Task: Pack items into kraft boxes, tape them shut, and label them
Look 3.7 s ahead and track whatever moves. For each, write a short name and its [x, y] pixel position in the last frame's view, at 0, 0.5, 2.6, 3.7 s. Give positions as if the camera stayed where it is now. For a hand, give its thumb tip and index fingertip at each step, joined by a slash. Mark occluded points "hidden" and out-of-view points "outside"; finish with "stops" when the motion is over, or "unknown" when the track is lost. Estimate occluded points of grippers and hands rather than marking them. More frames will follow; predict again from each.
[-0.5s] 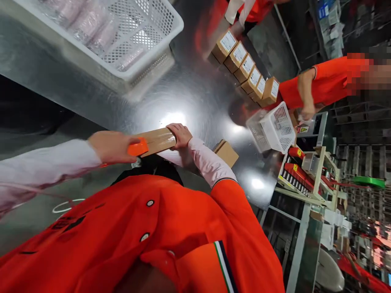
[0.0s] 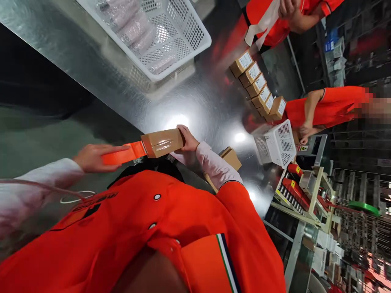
orange tape dispenser: [122, 155] [190, 141] [145, 97] [145, 97]
kraft cardboard box: [164, 142] [190, 149] hidden [242, 46]
kraft cardboard box: [230, 160] [230, 160] [218, 155] [183, 135]
left hand: [118, 160]/[126, 145] [197, 149]/[194, 138] [208, 136]/[205, 120] [190, 126]/[187, 127]
right hand: [176, 149]/[172, 127] [193, 157]/[199, 130] [225, 156]/[226, 154] [176, 144]/[180, 140]

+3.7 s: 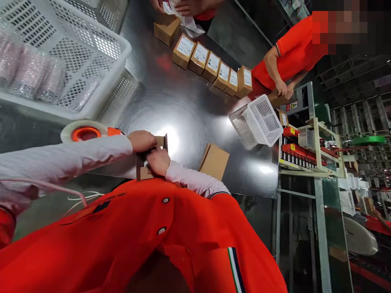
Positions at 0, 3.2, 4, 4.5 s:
orange tape dispenser: [92, 133] [92, 133] [111, 161] [123, 178]
left hand: [156, 144]/[153, 145] [162, 161]/[147, 144] unknown
right hand: [149, 168]/[152, 162] [157, 139]/[157, 135] [157, 134]/[156, 134] [138, 160]/[148, 140]

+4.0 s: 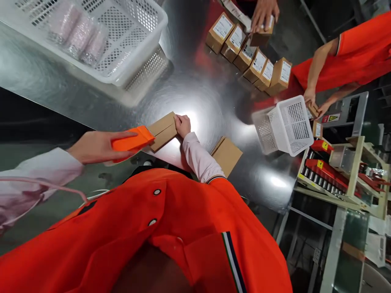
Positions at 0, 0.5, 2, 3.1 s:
orange tape dispenser: [128, 132] [135, 149] [168, 132] [170, 141]
kraft cardboard box: [162, 131] [162, 129] [158, 147] hidden
right hand: [174, 116]/[173, 115] [152, 136]/[165, 119] [177, 140]/[165, 122] unknown

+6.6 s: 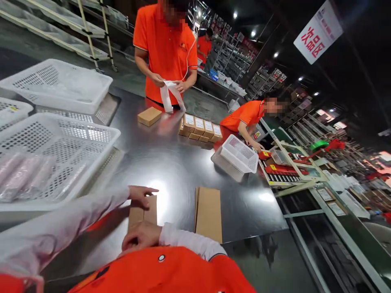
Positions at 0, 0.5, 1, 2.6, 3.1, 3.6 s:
orange tape dispenser: hidden [92, 212] [92, 212] [92, 212] [94, 209] [117, 236]
kraft cardboard box: [143, 215] [159, 208] [159, 218] [148, 203] [140, 212] [142, 212]
bubble-wrapped item: [73, 179] [73, 179] [81, 162] [145, 203] hidden hidden
left hand: [158, 202]/[160, 194] [138, 224]/[150, 223] [91, 165]/[76, 171] [152, 210]/[136, 193] [114, 209]/[96, 204] [122, 241]/[114, 228]

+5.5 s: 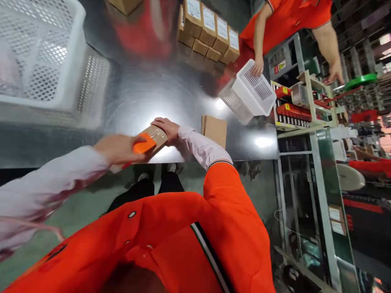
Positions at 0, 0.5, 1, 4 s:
orange tape dispenser: [140, 147] [94, 188] [157, 153] hidden
kraft cardboard box: [153, 139] [141, 156] [170, 149] hidden
left hand: [141, 157]/[139, 142] [100, 194]/[109, 177] [159, 162]/[162, 149] [343, 262]/[345, 258]
right hand: [165, 144]/[149, 126] [158, 166]/[146, 142] [177, 154]/[165, 135] unknown

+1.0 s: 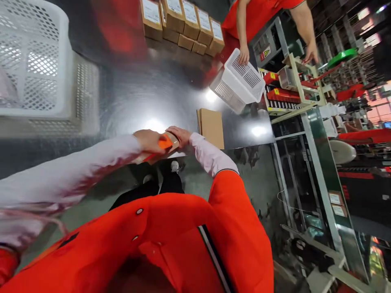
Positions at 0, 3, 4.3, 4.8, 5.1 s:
taped kraft box with label: hidden [341, 227] [349, 232] stops
left hand: [163, 155]/[163, 144] [339, 226]/[341, 222] unknown

